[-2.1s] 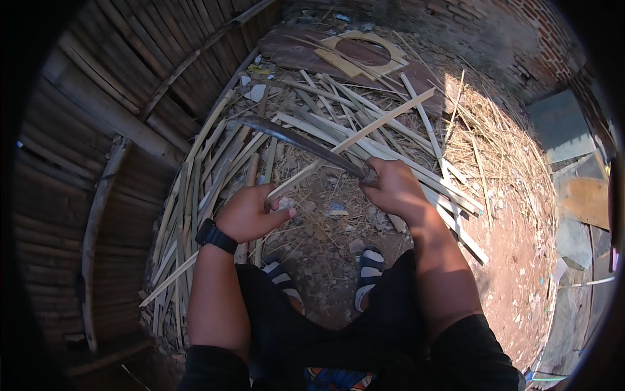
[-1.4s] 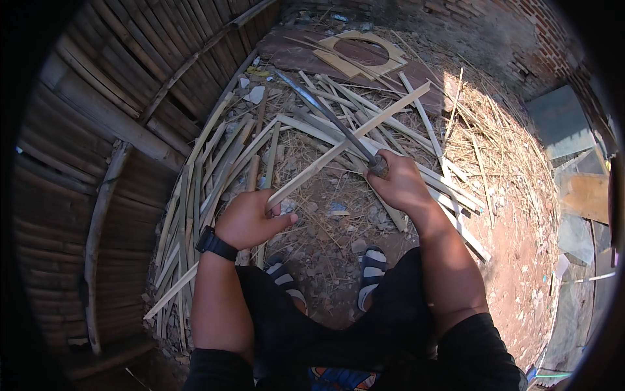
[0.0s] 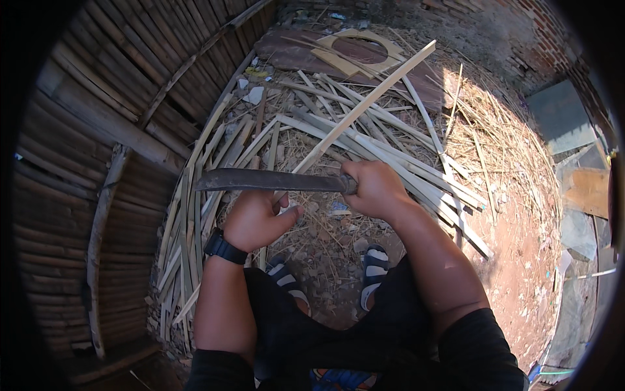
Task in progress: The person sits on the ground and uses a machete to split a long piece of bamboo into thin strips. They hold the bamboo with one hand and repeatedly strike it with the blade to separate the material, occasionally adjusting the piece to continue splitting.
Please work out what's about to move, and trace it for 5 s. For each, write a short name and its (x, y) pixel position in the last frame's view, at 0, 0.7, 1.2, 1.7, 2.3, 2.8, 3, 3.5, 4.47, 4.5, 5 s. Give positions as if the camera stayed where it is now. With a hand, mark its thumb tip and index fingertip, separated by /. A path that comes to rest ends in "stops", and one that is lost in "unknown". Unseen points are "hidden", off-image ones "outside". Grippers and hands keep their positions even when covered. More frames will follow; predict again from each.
machete: (281, 181) (301, 138) (312, 137) (309, 157) (289, 166) (331, 119) (292, 161) (371, 99) (283, 174) (295, 154) (290, 146)
long pale bamboo strip: (316, 153) (314, 162) (309, 162) (298, 151) (311, 162) (299, 158) (306, 164) (292, 160) (301, 155) (305, 147) (302, 129)
left hand: (296, 210)/(286, 197) (294, 222)/(281, 213) (285, 219)/(272, 195) (277, 191)/(265, 180) (286, 188)/(270, 190) (273, 189)/(260, 192) (275, 196)/(260, 198) (269, 190)/(255, 193) (274, 190)/(263, 192) (273, 191)/(261, 194) (263, 188)/(260, 189)
right hand: (350, 195)/(347, 178) (353, 176)/(359, 162) (365, 177)/(368, 159) (370, 189)/(370, 171) (350, 193)/(352, 180) (367, 174)/(368, 158) (353, 185)/(353, 171) (387, 156)/(389, 141) (351, 187)/(355, 173) (353, 186)/(357, 171) (357, 178)/(361, 164)

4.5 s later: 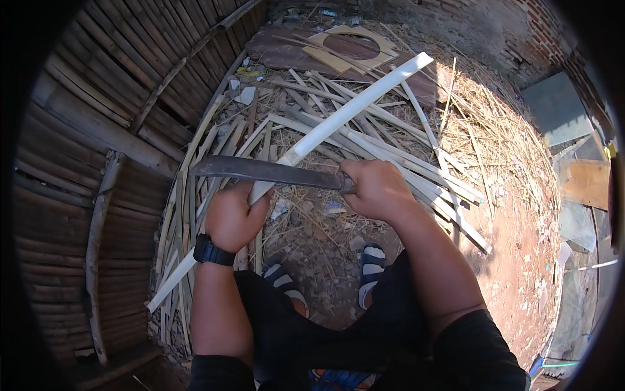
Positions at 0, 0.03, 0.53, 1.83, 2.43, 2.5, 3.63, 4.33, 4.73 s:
machete: (277, 173) (289, 153) (284, 144) (474, 116) (483, 121) (483, 121) (319, 106) (291, 148) (302, 135)
long pale bamboo strip: (296, 153) (299, 145) (296, 126) (317, 173) (298, 179) (302, 181) (307, 148) (328, 133) (331, 127)
left hand: (269, 190)/(257, 192) (267, 190)/(256, 193) (258, 187)/(255, 189) (285, 208)/(284, 175) (251, 196)/(254, 189) (253, 198)/(255, 191) (270, 192)/(251, 198) (281, 185)/(263, 191) (283, 187)/(267, 190)
right hand: (347, 185)/(351, 170) (349, 183)/(353, 168) (353, 176)/(357, 162) (459, 115)/(453, 120) (470, 124)/(466, 127) (473, 125)/(467, 127) (354, 168)/(363, 155) (339, 184)/(340, 173) (345, 178)/(348, 166)

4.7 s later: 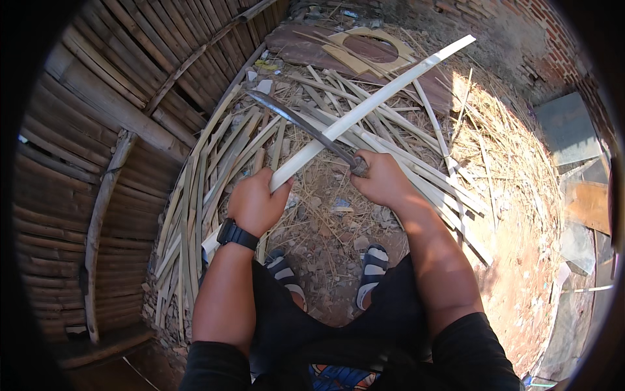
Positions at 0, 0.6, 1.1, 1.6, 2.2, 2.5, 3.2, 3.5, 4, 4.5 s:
machete: (312, 131) (373, 105) (333, 116) (290, 163) (327, 122) (303, 146) (333, 123) (305, 140) (367, 101) (356, 101)
long pale bamboo strip: (342, 125) (333, 149) (325, 132) (326, 125) (328, 120) (331, 122) (329, 134) (330, 131) (328, 135) (330, 126)
left hand: (290, 181)/(274, 183) (281, 190)/(264, 190) (275, 184)/(259, 188) (274, 177)/(258, 181) (279, 177)/(263, 183) (282, 176)/(269, 184) (283, 182)/(268, 186) (276, 184)/(263, 185) (276, 185)/(263, 185) (274, 179)/(263, 181)
right hand: (352, 177)/(356, 165) (378, 158)/(383, 155) (364, 167)/(378, 157) (353, 186)/(354, 171) (365, 173)/(364, 158) (356, 181)/(354, 169) (365, 170)/(367, 162) (356, 173)/(355, 160) (376, 159)/(378, 154) (374, 160)/(377, 152)

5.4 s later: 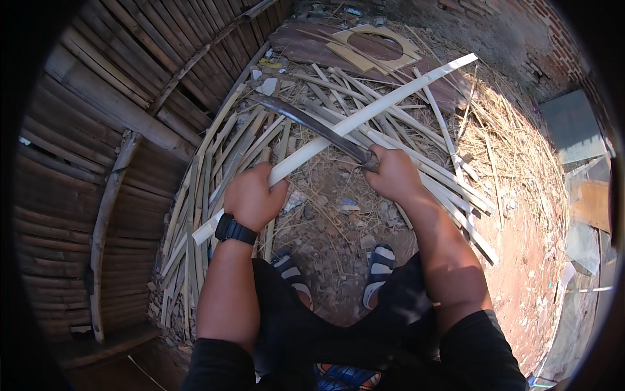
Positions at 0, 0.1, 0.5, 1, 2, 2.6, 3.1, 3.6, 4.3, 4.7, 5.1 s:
machete: (317, 127) (328, 127) (319, 137) (387, 93) (381, 99) (311, 159) (321, 141) (292, 163) (294, 166) (292, 150) (297, 142)
long pale bamboo strip: (342, 128) (350, 130) (345, 130) (338, 127) (334, 135) (349, 133) (354, 127) (356, 112) (350, 115) (342, 110) (349, 132)
left hand: (285, 180)/(271, 180) (288, 183)/(275, 185) (287, 182)/(275, 183) (282, 178)/(271, 179) (280, 182)/(268, 179) (290, 183)/(278, 183) (288, 180)/(275, 176) (291, 176)/(281, 172) (298, 175)/(287, 170) (296, 176)/(285, 174) (300, 183)/(288, 181)
right hand: (371, 172)/(374, 161) (379, 164)/(380, 154) (373, 171)/(373, 155) (401, 150)/(403, 140) (387, 160)/(391, 154) (374, 183)/(376, 167) (374, 177)/(369, 159) (354, 189)/(353, 176) (353, 190)/(354, 178) (348, 185)/(351, 173) (356, 178)/(358, 165)

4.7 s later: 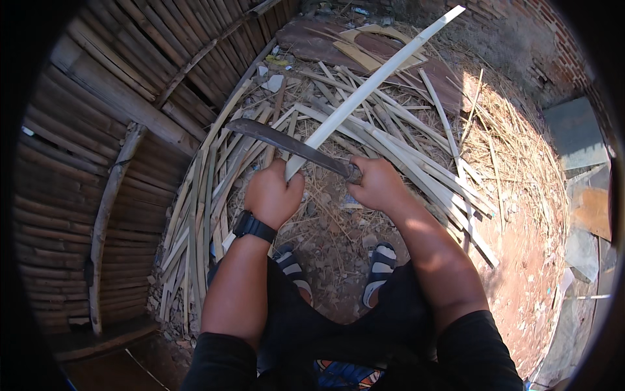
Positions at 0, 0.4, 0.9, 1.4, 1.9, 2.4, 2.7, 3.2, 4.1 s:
machete: (296, 148) (301, 140) (331, 120) (386, 89) (361, 101) (301, 151) (390, 89) (382, 91) (352, 99)
long pale bamboo strip: (346, 109) (352, 130) (342, 107) (336, 118) (343, 117) (341, 117) (335, 121) (335, 118) (332, 105)
left hand: (299, 173)/(288, 172) (303, 181)/(291, 179) (286, 171)/(273, 173) (279, 173)/(265, 176) (284, 172)/(272, 173) (282, 174)/(272, 173) (279, 172)/(265, 173) (278, 171)/(264, 172) (277, 166)/(265, 167)
right hand: (351, 184)/(354, 172) (358, 177)/(361, 164) (378, 161)/(382, 148) (394, 149)/(399, 139) (387, 160)/(389, 146) (365, 182)/(365, 165) (396, 149)/(400, 140) (396, 152)/(402, 144) (384, 160)/(386, 147)

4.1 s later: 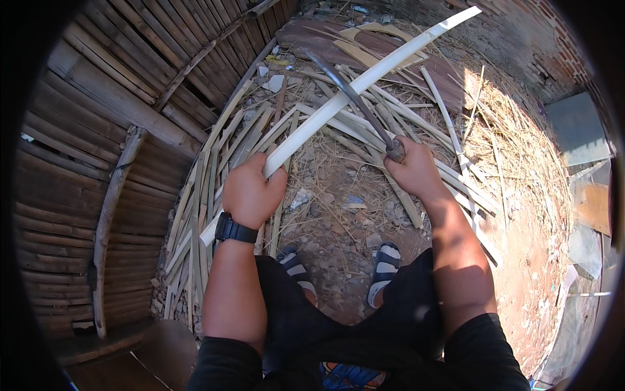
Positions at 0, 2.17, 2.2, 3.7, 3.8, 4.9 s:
machete: (355, 99) (326, 122) (310, 143) (414, 82) (416, 81) (314, 146)
long pale bamboo strip: (335, 105) (351, 114) (350, 115) (343, 123) (337, 120) (337, 118)
left hand: (280, 167)/(268, 168) (285, 171)/(272, 172) (287, 172)/(275, 172) (284, 176)/(272, 177) (278, 174)/(265, 175) (267, 172)/(254, 168)
right hand: (388, 160)/(390, 147) (387, 160)/(390, 149) (381, 166)/(384, 154) (410, 142)/(417, 142) (409, 141)/(415, 144) (380, 171)/(380, 156)

